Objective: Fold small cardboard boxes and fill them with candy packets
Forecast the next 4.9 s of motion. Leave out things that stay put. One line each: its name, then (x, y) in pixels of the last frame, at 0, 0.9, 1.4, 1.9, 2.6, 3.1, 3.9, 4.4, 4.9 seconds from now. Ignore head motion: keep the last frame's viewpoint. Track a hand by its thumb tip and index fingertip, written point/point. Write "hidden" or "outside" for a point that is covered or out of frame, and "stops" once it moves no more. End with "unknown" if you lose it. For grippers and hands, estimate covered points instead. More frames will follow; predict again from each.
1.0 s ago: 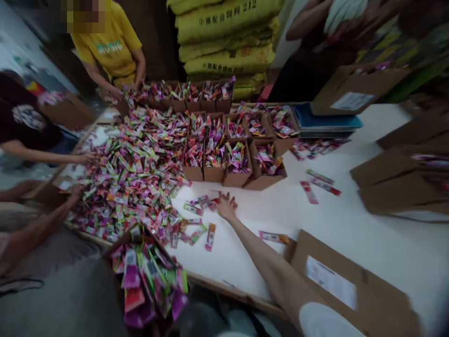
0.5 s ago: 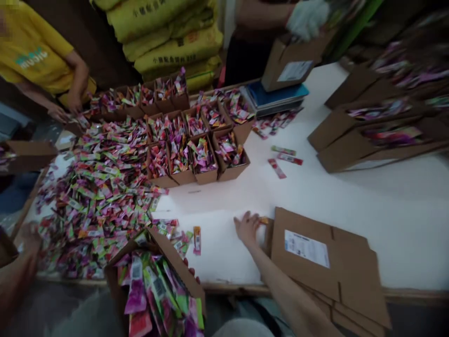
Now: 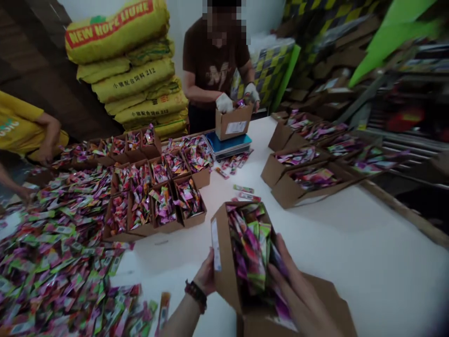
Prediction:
open cardboard box of candy: (247, 257) (212, 194) stops
folding cardboard box with white label: (326, 307) outside (312, 336) (186, 296) (188, 286) (206, 289) outside outside outside
orange and pink candy packet: (207, 304) outside outside outside outside outside (159, 328) (142, 328) (142, 328)
handful of candy packets: hidden hidden hidden hidden hidden hidden hidden (103, 261) (128, 300)
left hand: (211, 247)/(229, 253) (270, 320)/(257, 295) outside/(251, 331) (124, 322)/(134, 313) (149, 299)/(153, 299) outside/(171, 286) outside unknown

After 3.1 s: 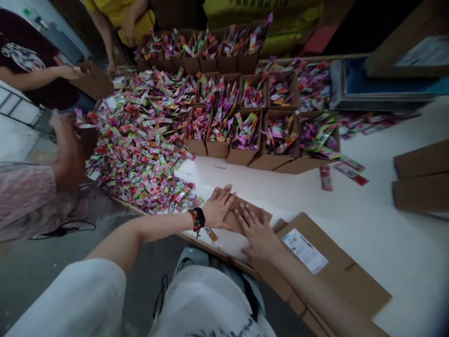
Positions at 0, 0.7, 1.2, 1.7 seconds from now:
folding cardboard box with white label: (242, 213) (154, 207) (157, 223) (160, 238)
orange and pink candy packet: (210, 234) (209, 212) (199, 206) (199, 206)
handful of candy packets: hidden hidden (170, 157) (187, 188)
left hand: (236, 233)/(236, 194) (132, 207)/(130, 200) unknown
right hand: (239, 248)/(234, 210) (206, 212)/(211, 211) (154, 154)/(167, 152) (178, 194)/(189, 176)

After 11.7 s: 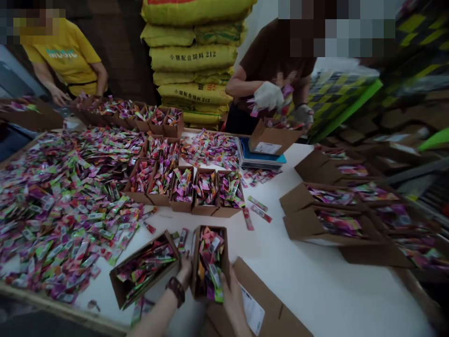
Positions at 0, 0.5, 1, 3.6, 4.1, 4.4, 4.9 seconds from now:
open cardboard box of candy: (230, 194) (233, 193) (236, 175) hidden hidden hidden hidden
folding cardboard box with white label: (210, 263) (205, 190) stops
folding cardboard box with white label: (267, 307) hidden hidden (235, 320) (99, 290) (56, 293) (76, 297)
open cardboard box of candy: (206, 192) (209, 192) (214, 173) hidden hidden hidden hidden
open cardboard box of candy: (182, 189) (186, 189) (193, 167) hidden hidden hidden hidden
right hand: (224, 271)/(226, 260) (219, 211)/(213, 204) (219, 187)/(218, 187) outside (133, 280)/(147, 274) (93, 287)/(121, 264) (84, 296)/(99, 272)

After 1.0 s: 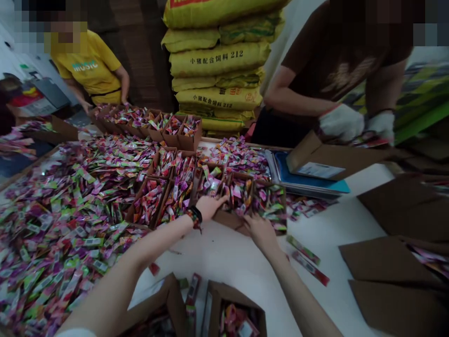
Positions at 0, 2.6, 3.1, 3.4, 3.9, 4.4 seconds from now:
left hand: (214, 204)/(227, 197) outside outside outside outside/(34, 319) outside
right hand: (244, 223)/(242, 221) outside outside outside outside outside

